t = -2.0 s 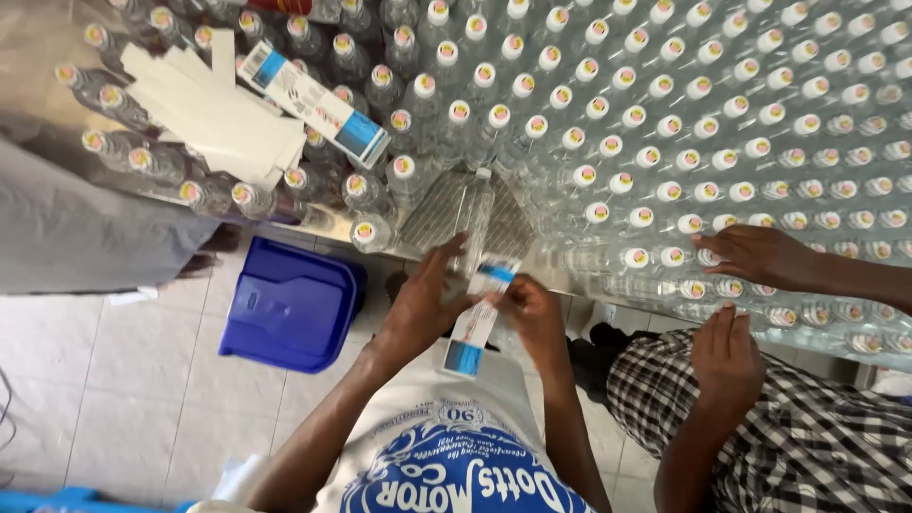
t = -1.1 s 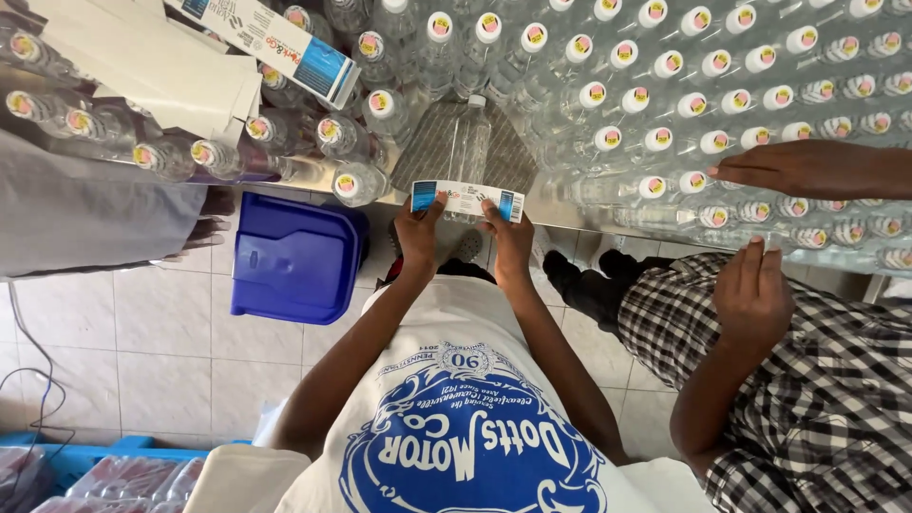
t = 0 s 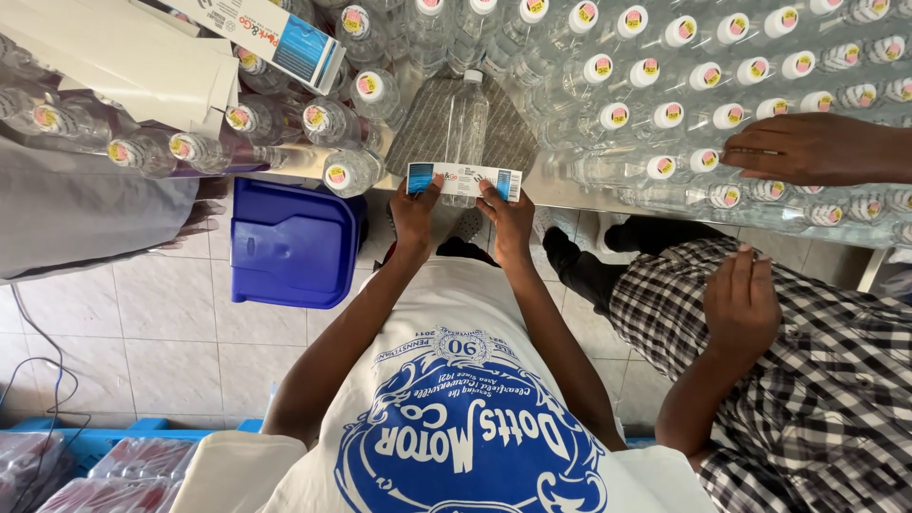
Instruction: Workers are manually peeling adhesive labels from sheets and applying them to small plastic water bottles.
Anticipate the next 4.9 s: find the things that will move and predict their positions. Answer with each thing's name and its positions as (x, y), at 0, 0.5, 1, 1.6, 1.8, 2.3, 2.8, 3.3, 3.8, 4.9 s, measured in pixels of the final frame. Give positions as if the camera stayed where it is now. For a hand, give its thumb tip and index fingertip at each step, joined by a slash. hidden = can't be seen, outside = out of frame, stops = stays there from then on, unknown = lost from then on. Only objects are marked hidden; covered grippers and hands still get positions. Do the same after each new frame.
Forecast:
clear water bottle with white cap: (465, 133) (465, 133) (469, 142) (485, 158) (404, 177) (218, 216) (234, 242) (249, 245) (316, 239) (487, 231)
blue and white label: (463, 181) (462, 184) (468, 179) (505, 212) (479, 219) (365, 194) hidden hidden hidden (420, 223)
left hand: (448, 173)/(438, 175) (448, 177)/(440, 181) (447, 180)/(440, 183) (443, 222)/(393, 133) (428, 179)/(348, 74) (217, 182)/(170, 152) (222, 219)/(200, 158) (227, 231)/(212, 170) (327, 308)/(249, 110) (453, 264)/(433, 174)
right hand: (481, 183)/(491, 177) (477, 185)/(487, 180) (475, 184)/(483, 178) (494, 245)/(533, 200) (462, 264)/(506, 203) (354, 278)/(366, 232) (351, 266)/(354, 208) (327, 264)/(339, 177) (383, 282)/(422, 173) (463, 279)/(536, 168)

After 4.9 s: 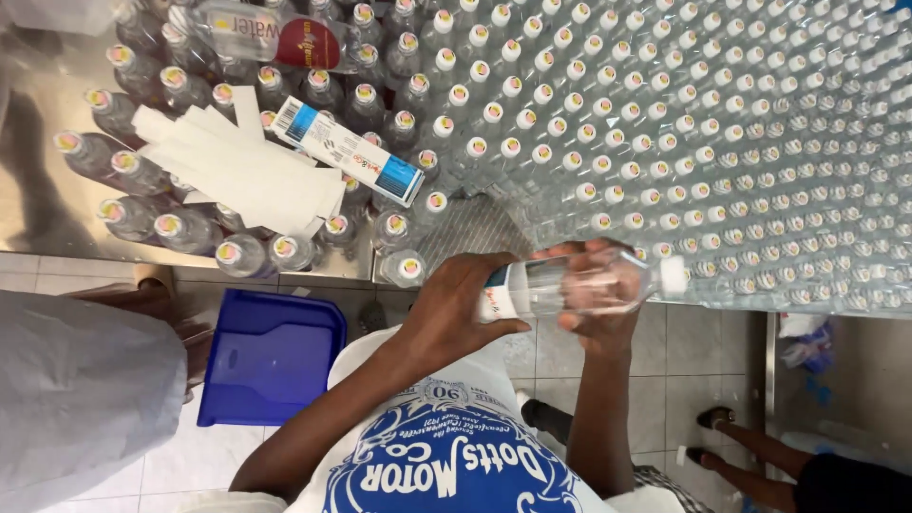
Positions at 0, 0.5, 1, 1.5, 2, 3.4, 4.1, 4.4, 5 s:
clear water bottle with white cap: (577, 285) (607, 206) outside outside outside hidden hidden hidden hidden
blue and white label: (499, 294) (543, 223) outside outside hidden hidden hidden hidden hidden
left hand: (525, 324)/(512, 256) (564, 259)/(536, 206) (535, 238)/(527, 234) (458, 256)/(476, 265) (454, 252)/(475, 260) (533, 187)/(557, 166) (552, 280)/(548, 269) (521, 290)/(529, 285) (499, 288)/(507, 255)
right hand: (539, 333)/(584, 249) (654, 204)/(657, 150) outside outside outside (528, 143)/(483, 75) (486, 340)/(469, 283) (528, 295)/(500, 275) (572, 234)/(590, 209)

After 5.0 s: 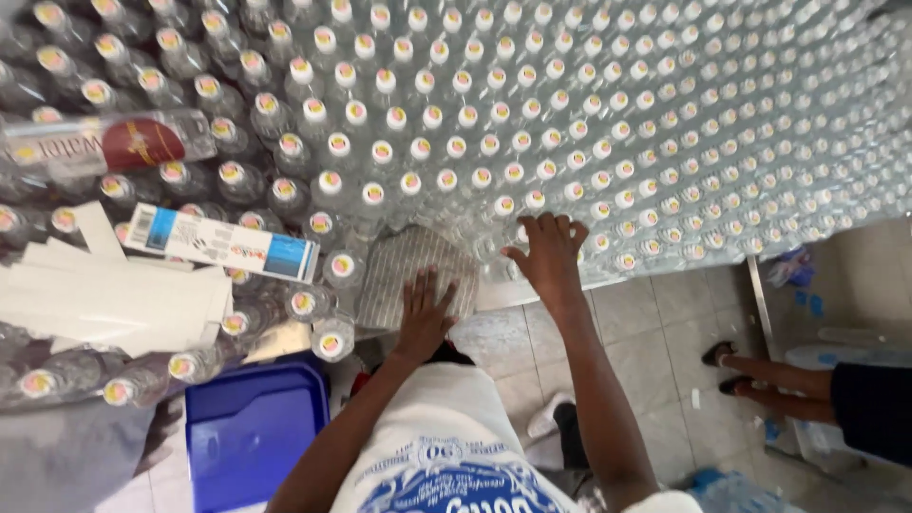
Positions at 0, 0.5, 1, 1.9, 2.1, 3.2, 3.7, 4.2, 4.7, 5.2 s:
clear water bottle with white cap: (506, 252) (521, 240) (491, 223) (440, 275) (434, 277) stops
gray striped cloth: (416, 278) (416, 278) (416, 278) (416, 278) (416, 278) (427, 269) stops
left hand: (458, 315)/(457, 280) (468, 309)/(460, 273) (456, 301)/(448, 270) (413, 313)/(408, 286) (412, 319)/(408, 291) (434, 314)/(428, 307) (437, 311)/(434, 306) (417, 313)/(412, 315) (432, 319)/(430, 311) (431, 309)/(435, 304)
right hand: (510, 250)/(521, 221) (523, 260)/(526, 231) (481, 235)/(495, 199) (421, 257)/(444, 240) (412, 252)/(436, 238) (455, 315)/(451, 303) (445, 308)/(454, 300) (448, 317)/(452, 302) (441, 322)/(439, 316) (446, 302)/(445, 295)

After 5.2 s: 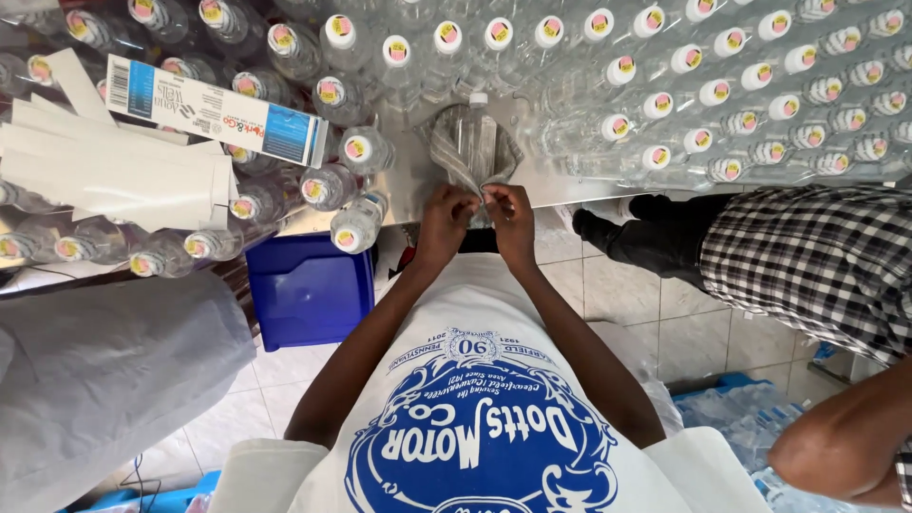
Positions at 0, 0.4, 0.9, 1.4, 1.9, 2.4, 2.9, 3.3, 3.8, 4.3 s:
blue and white label: hidden hidden (222, 115) (222, 115) (222, 115) (227, 111) (226, 121) (311, 181) (443, 220) (461, 223)
white backing paper strip: hidden hidden hidden hidden hidden hidden hidden (306, 186) (443, 220) (461, 223)
left hand: (470, 202)/(475, 197) (431, 191)/(432, 189) (461, 240)/(443, 206) (464, 252)/(471, 202) (457, 312)/(465, 281) (424, 326)/(441, 288) (381, 300)/(391, 268) (223, 227)/(210, 184) (410, 231)/(403, 202) (399, 220)/(395, 205)
right hand: (487, 197)/(486, 188) (515, 222)/(516, 208) (491, 248)/(486, 232) (464, 222)/(453, 167) (428, 194)/(430, 166) (325, 164)/(285, 157) (324, 143)/(309, 154) (397, 184)/(414, 143) (420, 241)/(433, 206) (493, 219)/(498, 210)

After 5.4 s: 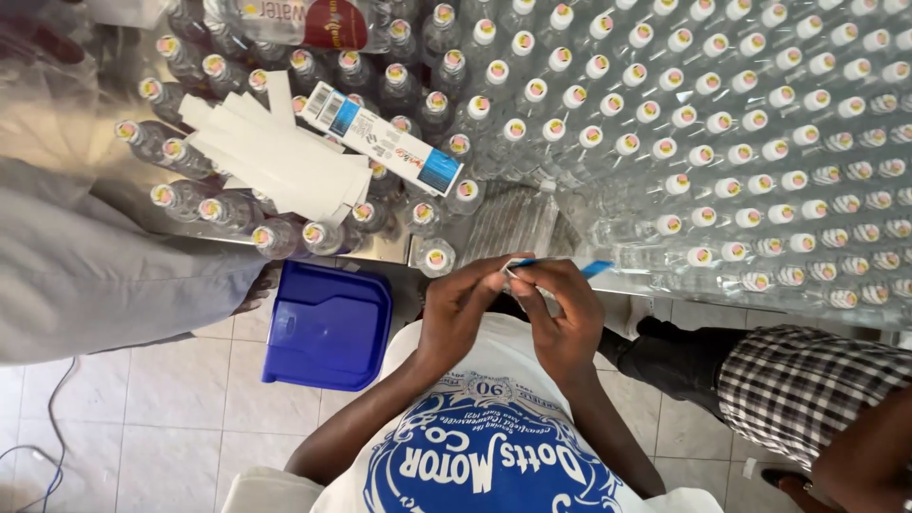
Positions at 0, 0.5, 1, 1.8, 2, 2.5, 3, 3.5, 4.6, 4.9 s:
clear water bottle with white cap: (536, 224) (536, 224) (536, 224) (536, 224) (536, 224) (536, 224) (536, 224) (536, 224) (561, 242) (540, 254)
blue and white label: (553, 265) (576, 239) (581, 264) (530, 287) (526, 307) (544, 275) (524, 275) (521, 274) (540, 289) (552, 317)
white backing paper strip: (516, 266) (309, 159) (284, 157) stops
left hand: (510, 275)/(520, 251) (234, 135)/(248, 138) (508, 266)/(510, 233) (529, 272)/(524, 248) (533, 300)/(539, 246) (538, 310)/(536, 297) (526, 257)/(515, 267) (523, 256)/(513, 267) (527, 286)/(512, 277) (554, 258)/(516, 190)
right hand: (514, 279)/(517, 269) (645, 253)/(640, 254) (605, 278)/(610, 265) (619, 308)/(618, 274) (546, 298)/(560, 281) (573, 283)/(574, 290) (544, 279)/(547, 281) (539, 276)/(541, 276) (550, 290)/(577, 277) (555, 329)/(599, 291)

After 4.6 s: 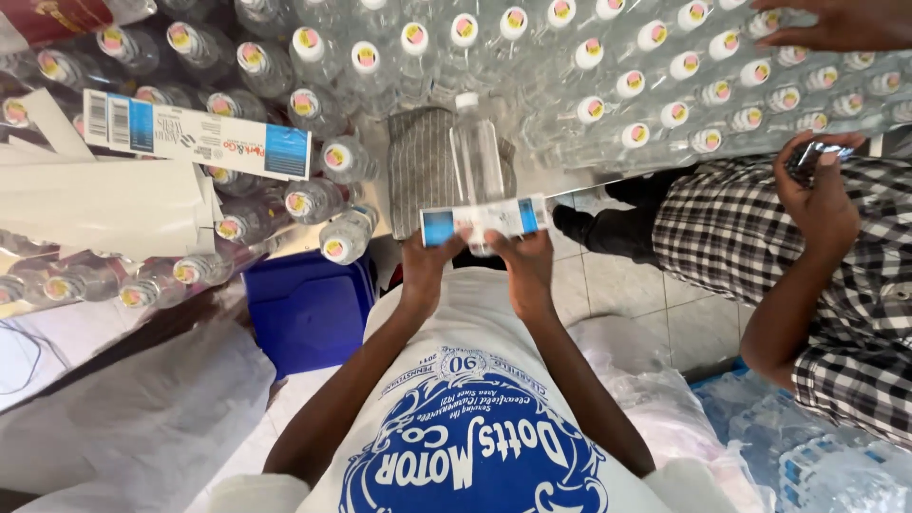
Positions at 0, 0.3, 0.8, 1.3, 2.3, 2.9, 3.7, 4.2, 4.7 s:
clear water bottle with white cap: (477, 171) (444, 206) (428, 231) (477, 257) (558, 272) (529, 144) (512, 90) stops
blue and white label: (483, 221) (499, 251) (464, 252) (478, 257) (504, 266) (492, 152) (493, 106) (493, 106) hidden
clear water bottle with white cap: (546, 40) (546, 40) (546, 40) (546, 40) (546, 40) (546, 40) (544, 49) (503, 132) (469, 200)
left hand: (459, 230)/(442, 225) (452, 212)/(390, 140) (452, 204)/(387, 155) (517, 293)/(500, 189) (529, 303)/(518, 235) (504, 190)/(474, 138) (502, 128)/(510, 125) (479, 159)/(475, 141) (379, 271)/(398, 255)
right hand: (483, 228)/(511, 200) (494, 275)/(532, 214) (464, 271)/(493, 212) (509, 314)/(511, 239) (521, 310)/(571, 234) (516, 170)/(551, 103) (537, 41)/(556, 24) unknown

